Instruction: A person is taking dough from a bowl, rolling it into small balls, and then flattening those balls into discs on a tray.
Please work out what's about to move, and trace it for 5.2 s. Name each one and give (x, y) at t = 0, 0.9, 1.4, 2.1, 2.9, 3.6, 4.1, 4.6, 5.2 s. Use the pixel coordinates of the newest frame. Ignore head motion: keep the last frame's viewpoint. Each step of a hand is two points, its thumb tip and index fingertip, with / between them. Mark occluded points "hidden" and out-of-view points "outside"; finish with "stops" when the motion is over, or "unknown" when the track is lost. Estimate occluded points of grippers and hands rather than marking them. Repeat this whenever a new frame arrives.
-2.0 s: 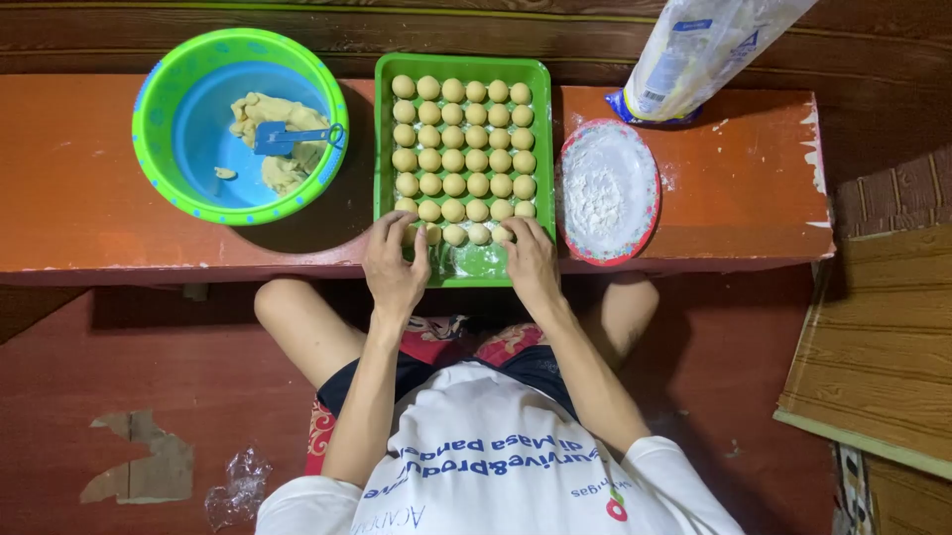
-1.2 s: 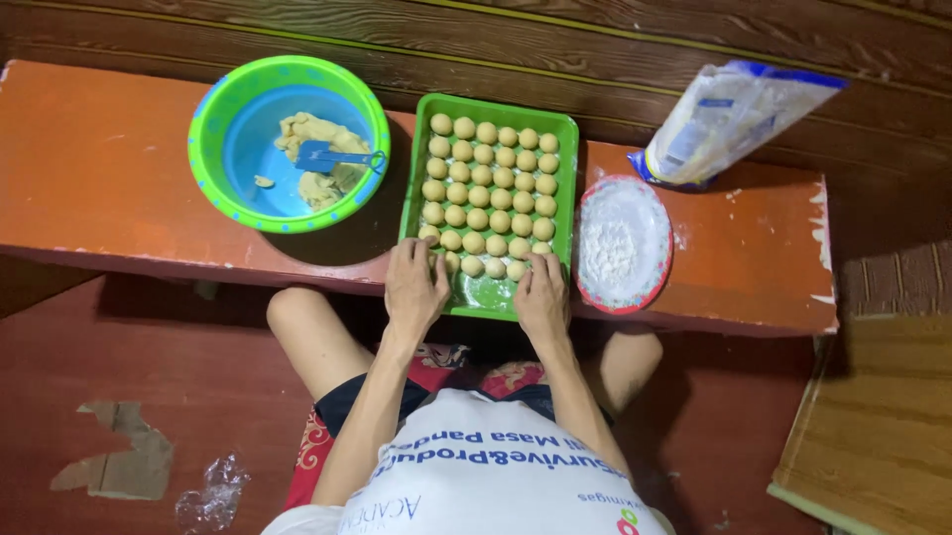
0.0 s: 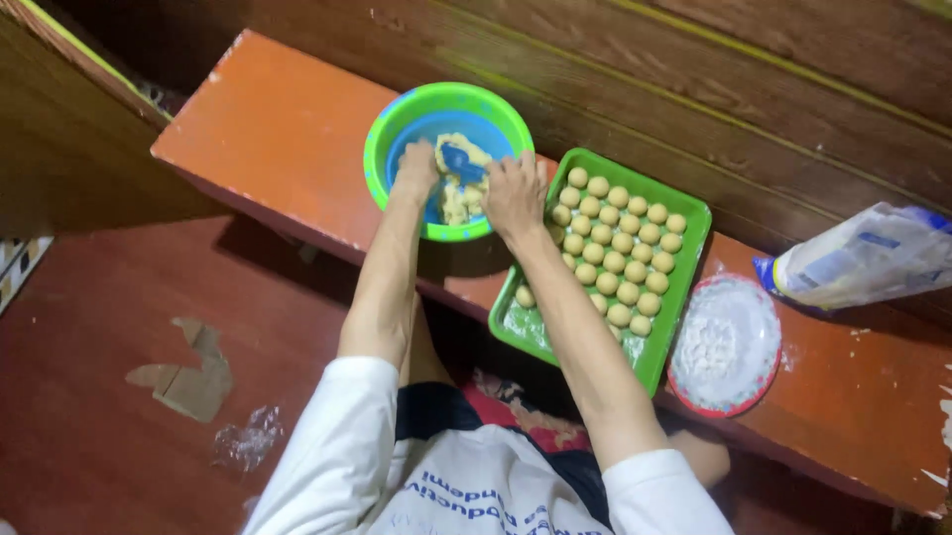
blue plastic spatula: (467, 165) (472, 157) (470, 158) (472, 164) (473, 169) (455, 153) (445, 142) (436, 143) (427, 139)
small piece of yellow dough: hidden (441, 154) (435, 165) (438, 161) (437, 159) (431, 146) (427, 149) (422, 144) (415, 142)
left hand: (432, 171)/(423, 151) (443, 167)/(426, 131) (430, 177)/(423, 157) (448, 164)/(449, 156) (441, 163)/(441, 153) (438, 145)/(445, 157) (433, 144)/(442, 152) (425, 139)/(438, 143) (413, 129)/(425, 134)
right hand: (496, 188)/(488, 170) (497, 176)/(493, 154) (490, 178)/(493, 158) (497, 197)/(494, 175) (493, 208)/(495, 181) (470, 211)/(472, 163) (459, 207)/(460, 155) (456, 211)/(451, 157) (450, 206)/(445, 149)

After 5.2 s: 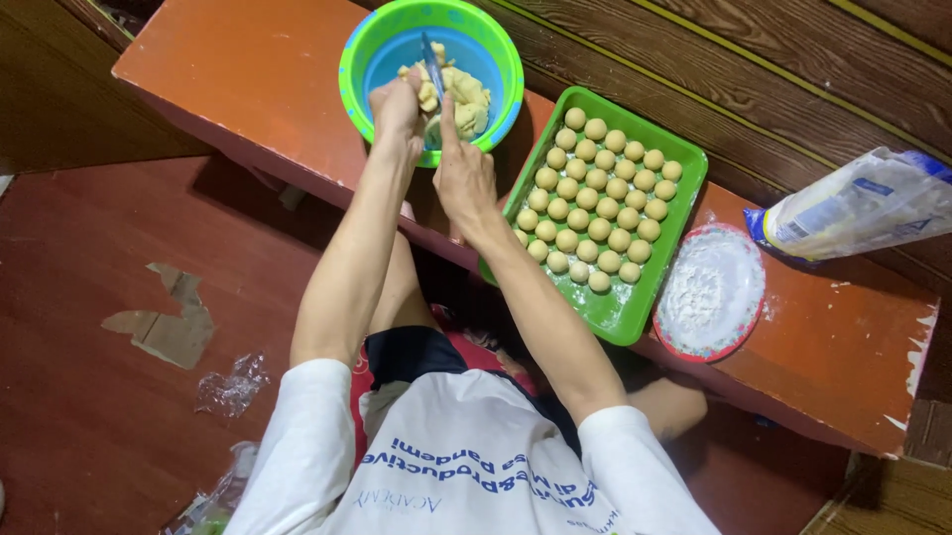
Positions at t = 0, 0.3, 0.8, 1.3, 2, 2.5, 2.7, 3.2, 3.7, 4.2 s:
blue plastic spatula: (434, 74) (437, 94) (462, 106) (450, 152) stops
small piece of yellow dough: (416, 82) (408, 83) (415, 101) (423, 122) (586, 259) (578, 243) (577, 248) (595, 267) (573, 244) (588, 265)
left hand: (414, 67)/(427, 73) (405, 70)/(411, 64) (437, 84)/(439, 122) (401, 62)/(425, 122) (569, 253)/(577, 248) (578, 245)/(586, 243) (569, 242)/(583, 249) (581, 260)/(607, 270) (571, 243)/(583, 253) (570, 239)/(594, 279)
right hand: (454, 156)/(451, 91) (457, 171)/(454, 109) (501, 114)/(509, 84) (521, 161)/(535, 129) (577, 265)/(597, 230) (565, 269)/(611, 222) (571, 269)/(599, 226) (600, 256)/(598, 249) (567, 269)/(605, 231) (586, 259)/(583, 248)

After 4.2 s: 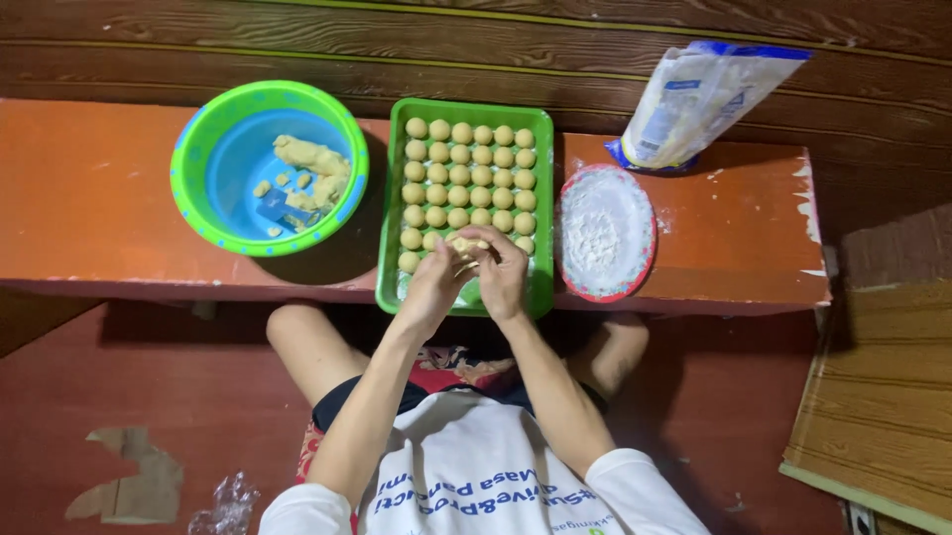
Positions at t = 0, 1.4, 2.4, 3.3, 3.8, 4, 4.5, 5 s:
small piece of yellow dough: (469, 247) (450, 241) (469, 252) (451, 246) (447, 244) (447, 241) (462, 242) (461, 257)
left hand: (437, 234)/(478, 258) (455, 238)/(461, 223) (445, 232)/(475, 253) (453, 231)/(465, 226) (462, 249)/(447, 229) (445, 235)/(455, 222) (403, 231)/(460, 229) (442, 251)/(458, 249)
right hand: (468, 241)/(459, 233) (465, 265)/(477, 220) (461, 260)/(463, 219) (455, 271)/(466, 222) (453, 275)/(482, 215) (455, 270)/(494, 217) (449, 260)/(474, 216) (445, 269)/(449, 233)

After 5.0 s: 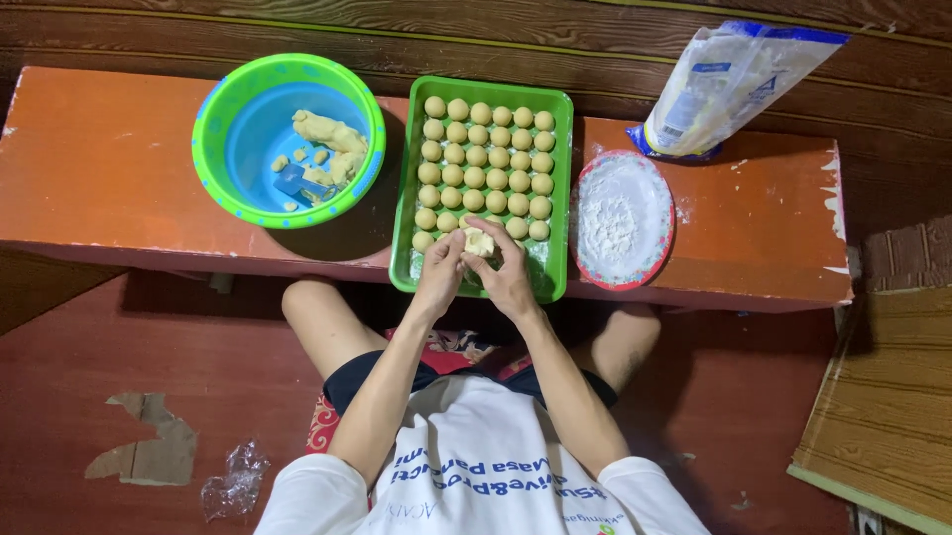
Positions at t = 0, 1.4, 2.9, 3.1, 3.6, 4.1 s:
small piece of yellow dough: (478, 241) (506, 243) (468, 243) (475, 238) (458, 232) (461, 228)
left hand: (458, 234)/(475, 233) (467, 239)/(473, 242) (463, 223)/(475, 229) (459, 232)/(487, 216) (456, 224)/(471, 235) (440, 213)/(462, 208)
right hand: (460, 252)/(466, 216) (508, 232)/(495, 226) (476, 247)/(471, 212) (484, 244)/(483, 214) (477, 232)/(462, 221) (482, 248)/(471, 224)

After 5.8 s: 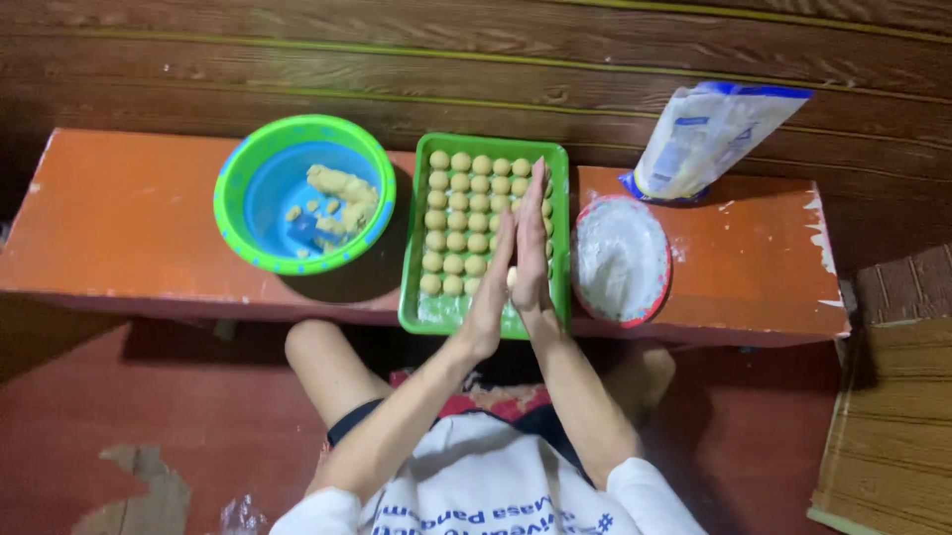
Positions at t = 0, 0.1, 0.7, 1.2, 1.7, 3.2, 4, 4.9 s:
small piece of yellow dough: (512, 276) (507, 269) (477, 229) (493, 241) (498, 229) (460, 254) (459, 250) (464, 243)
left hand: (493, 241)/(508, 193) (489, 228)/(509, 178) (432, 191)/(472, 215) (483, 238)/(477, 224) (365, 196)/(367, 183) (456, 246)/(475, 257) (462, 236)/(477, 254) (461, 241)/(472, 231)
right hand: (511, 219)/(525, 169) (490, 245)/(506, 190) (499, 220)/(516, 182) (478, 248)/(482, 224) (494, 233)/(497, 215) (504, 235)/(491, 223) (484, 269)/(472, 254) (496, 264)/(494, 245)

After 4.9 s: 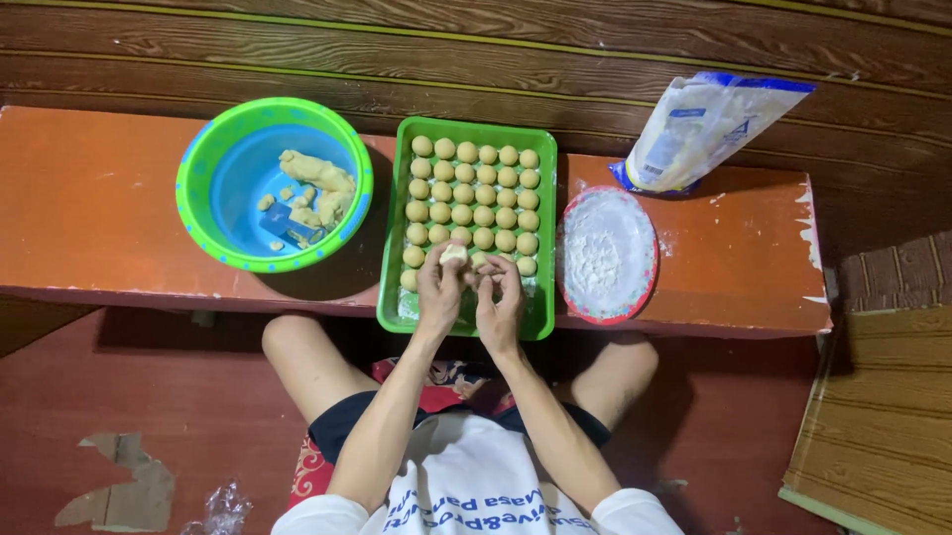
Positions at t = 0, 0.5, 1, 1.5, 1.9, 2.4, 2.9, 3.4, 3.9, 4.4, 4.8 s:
small piece of yellow dough: (454, 256) (436, 254) (447, 263) (435, 256) (443, 250) (451, 261) (446, 259) (444, 261) (445, 265) (486, 262) (485, 268)
left hand: (451, 254)/(461, 244) (438, 246)/(453, 252) (438, 247)/(453, 261) (443, 252)/(448, 246) (449, 247)/(461, 249) (445, 248)/(469, 255) (448, 254)/(460, 250) (462, 250)/(459, 260) (448, 248)/(454, 282) (465, 264)/(486, 291) (476, 260)/(484, 259)

